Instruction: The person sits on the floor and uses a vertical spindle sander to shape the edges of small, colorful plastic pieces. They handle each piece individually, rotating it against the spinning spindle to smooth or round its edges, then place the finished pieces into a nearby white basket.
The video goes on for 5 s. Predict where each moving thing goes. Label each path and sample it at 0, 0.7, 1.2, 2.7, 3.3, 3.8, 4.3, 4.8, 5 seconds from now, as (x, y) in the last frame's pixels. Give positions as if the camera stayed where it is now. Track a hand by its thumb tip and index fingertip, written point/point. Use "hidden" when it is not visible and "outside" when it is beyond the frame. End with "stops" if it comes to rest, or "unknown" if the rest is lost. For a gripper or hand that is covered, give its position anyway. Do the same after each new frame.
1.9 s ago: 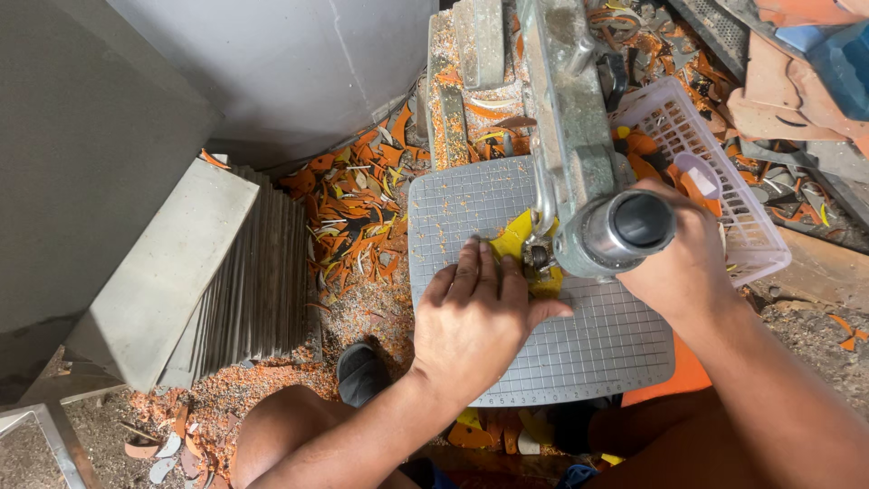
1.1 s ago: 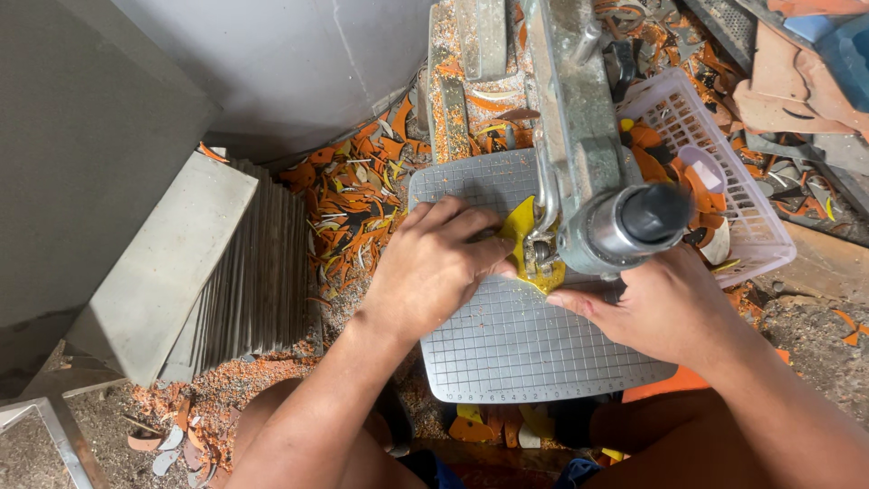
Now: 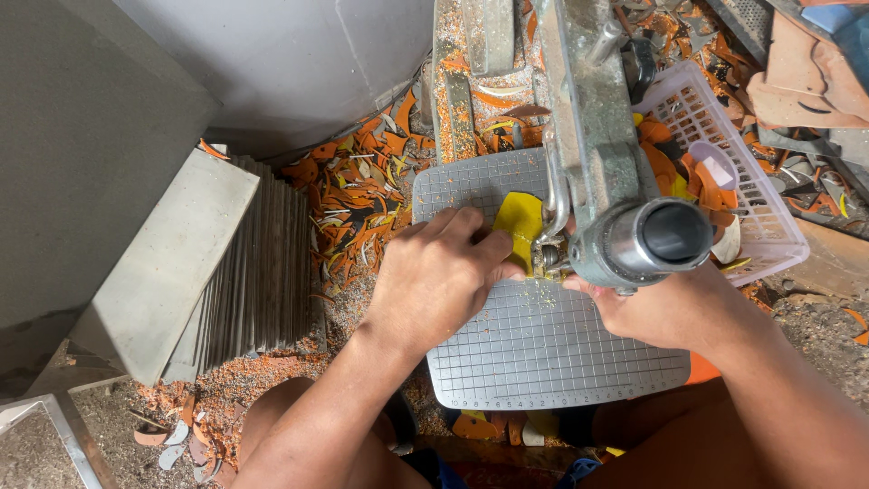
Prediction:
yellow curved piece: (519, 225) (514, 219) (503, 195) hidden (696, 189) stops
left hand: (521, 272)/(495, 254) (518, 270)/(504, 236) (512, 271)/(499, 226) (437, 282)/(419, 228) (449, 291)/(441, 248) (506, 392)/(505, 331) (500, 378)/(505, 324) stops
right hand: (589, 280)/(579, 260) (579, 265)/(584, 251) (585, 226)/(613, 173) (488, 458)/(474, 447) (608, 387)/(611, 321) (528, 389)/(548, 338) (528, 379)/(549, 328) (530, 368)/(550, 325) (535, 364)/(548, 324)

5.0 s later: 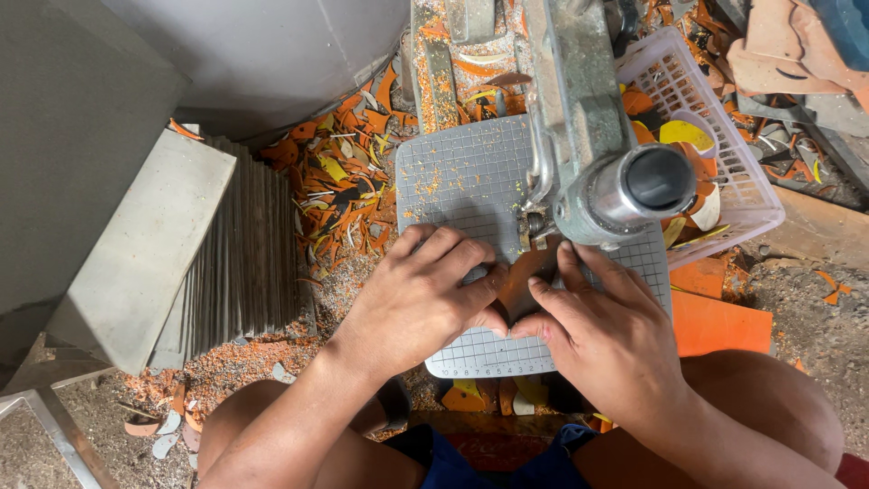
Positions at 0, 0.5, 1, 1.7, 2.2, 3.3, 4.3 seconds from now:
brown curved piece: (525, 281) (531, 277) (532, 271) (542, 265) (547, 260) (542, 253) (539, 238)
left hand: (499, 335)/(493, 284) (511, 329)/(498, 279) (523, 320)/(498, 285) (547, 305)/(515, 269) (557, 295)/(512, 275) (526, 312)/(504, 211) (534, 296)/(498, 206)
right hand: (528, 323)/(540, 283) (559, 310)/(545, 281) (561, 302)/(557, 275) (575, 277)/(561, 250) (577, 276)/(566, 240) (547, 282)/(569, 240) (560, 260)/(569, 232)

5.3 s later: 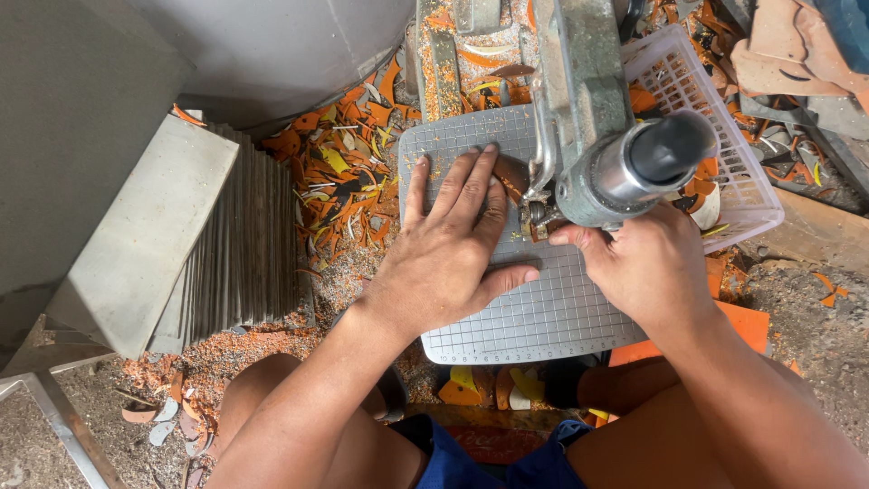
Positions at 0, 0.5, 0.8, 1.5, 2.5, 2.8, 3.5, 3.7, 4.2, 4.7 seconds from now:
brown curved piece: (513, 179) (512, 175) (512, 171) (501, 128) hidden hidden hidden hidden hidden (701, 182)
thin orange offcut strip: hidden hidden hidden (507, 179) (516, 199) (452, 173) hidden hidden hidden hidden
yellow curved piece: hidden hidden hidden hidden hidden hidden hidden (458, 364) (516, 378) (528, 272)
right hand: (570, 235)/(564, 226) (573, 221)/(568, 215) (573, 218)/(572, 210) (572, 156)/(578, 142) (735, 182)/(756, 176) (727, 204)/(747, 205) (460, 372)/(475, 344) (462, 371)/(463, 353) (524, 366)/(504, 335) (572, 328)/(568, 299)

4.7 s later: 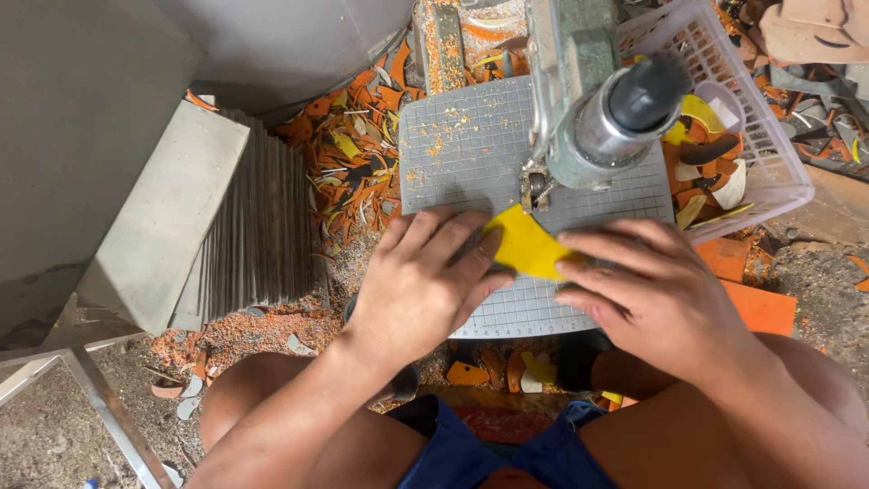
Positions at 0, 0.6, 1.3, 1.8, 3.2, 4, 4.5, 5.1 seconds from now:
yellow curved piece: (527, 244) (533, 246) (535, 245) (535, 245) (528, 232) (520, 216) (513, 213) (514, 203)
left hand: (502, 285)/(487, 241) (512, 277)/(504, 245) (514, 278)/(506, 244) (506, 272)/(508, 233) (493, 244)/(505, 206) (490, 230)/(497, 201) (493, 245)/(476, 182) (541, 262)/(494, 223)
right hand: (572, 302)/(568, 272) (579, 301)/(570, 277) (577, 301)/(570, 277) (571, 296)/(567, 275) (555, 279)/(552, 257) (539, 265)/(537, 245) (555, 272)/(566, 229) (557, 264)/(561, 181)

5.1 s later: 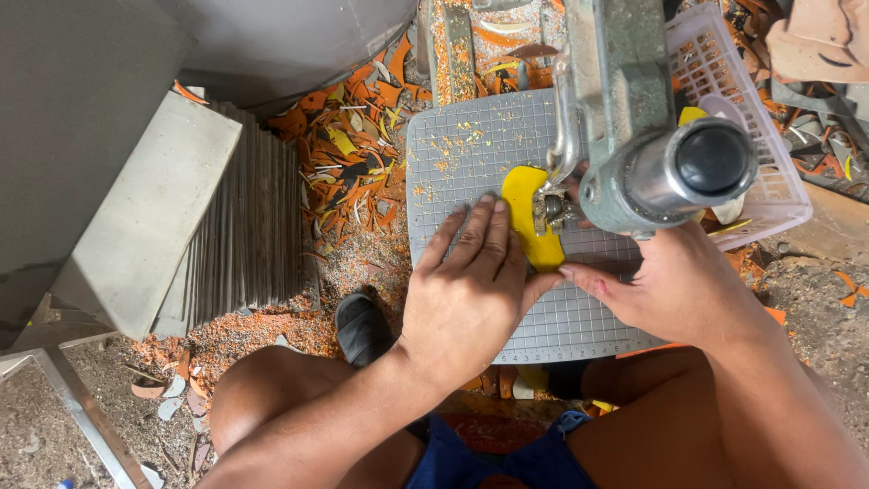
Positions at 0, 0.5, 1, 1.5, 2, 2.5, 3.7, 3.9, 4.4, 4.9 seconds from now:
yellow curved piece: (530, 217) (530, 205) (533, 200) (535, 189) (541, 176) (544, 170) hidden hidden hidden hidden
thin yellow offcut strip: hidden hidden hidden hidden hidden hidden (588, 241) (597, 258) hidden hidden
left hand: (554, 278)/(506, 236) (546, 275)/(509, 229) (543, 266)/(511, 216) (534, 259)/(511, 209) (525, 254)/(517, 196) (525, 247)/(520, 186) (435, 179)/(428, 142) (432, 192)/(426, 165) (414, 234)/(408, 207) (391, 263)/(384, 242)
right hand: (568, 279)/(577, 196) (562, 273)/(577, 188) (557, 263)/(579, 187) (557, 255)/(580, 203) (574, 249)/(578, 215) (572, 247)/(577, 208) (649, 232)/(663, 182) (618, 250)/(622, 221) (711, 242)/(709, 231) (513, 367)/(523, 357)

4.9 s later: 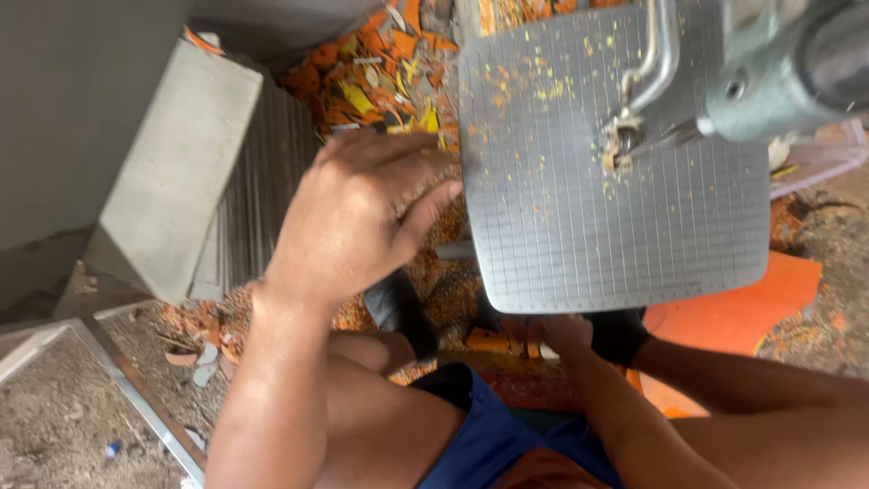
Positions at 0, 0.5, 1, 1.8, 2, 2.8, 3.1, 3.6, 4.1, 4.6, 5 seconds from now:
yellow curved piece: hidden (541, 396) (632, 218) (638, 196) (636, 192) (631, 186) (633, 185) (630, 183) (622, 178) (621, 169) (617, 164)
left hand: (457, 190)/(449, 167) (469, 180)/(459, 151) (560, 247)/(552, 215) (628, 275)/(599, 205) (623, 270)/(597, 202) (636, 252)/(597, 192) (638, 248)/(598, 194) (628, 243)/(595, 178) (617, 239)/(586, 181) (604, 229)/(587, 169) (596, 224)/(588, 159)
right hand: (537, 327)/(547, 318) (562, 426)/(539, 377) (684, 270)/(674, 238) (677, 244)/(667, 214) (680, 235)/(666, 210) (671, 230)/(663, 213) (667, 231)/(667, 214) (656, 224)/(676, 188) (632, 228)/(668, 176) (617, 229)/(676, 183) (609, 221)/(670, 165)

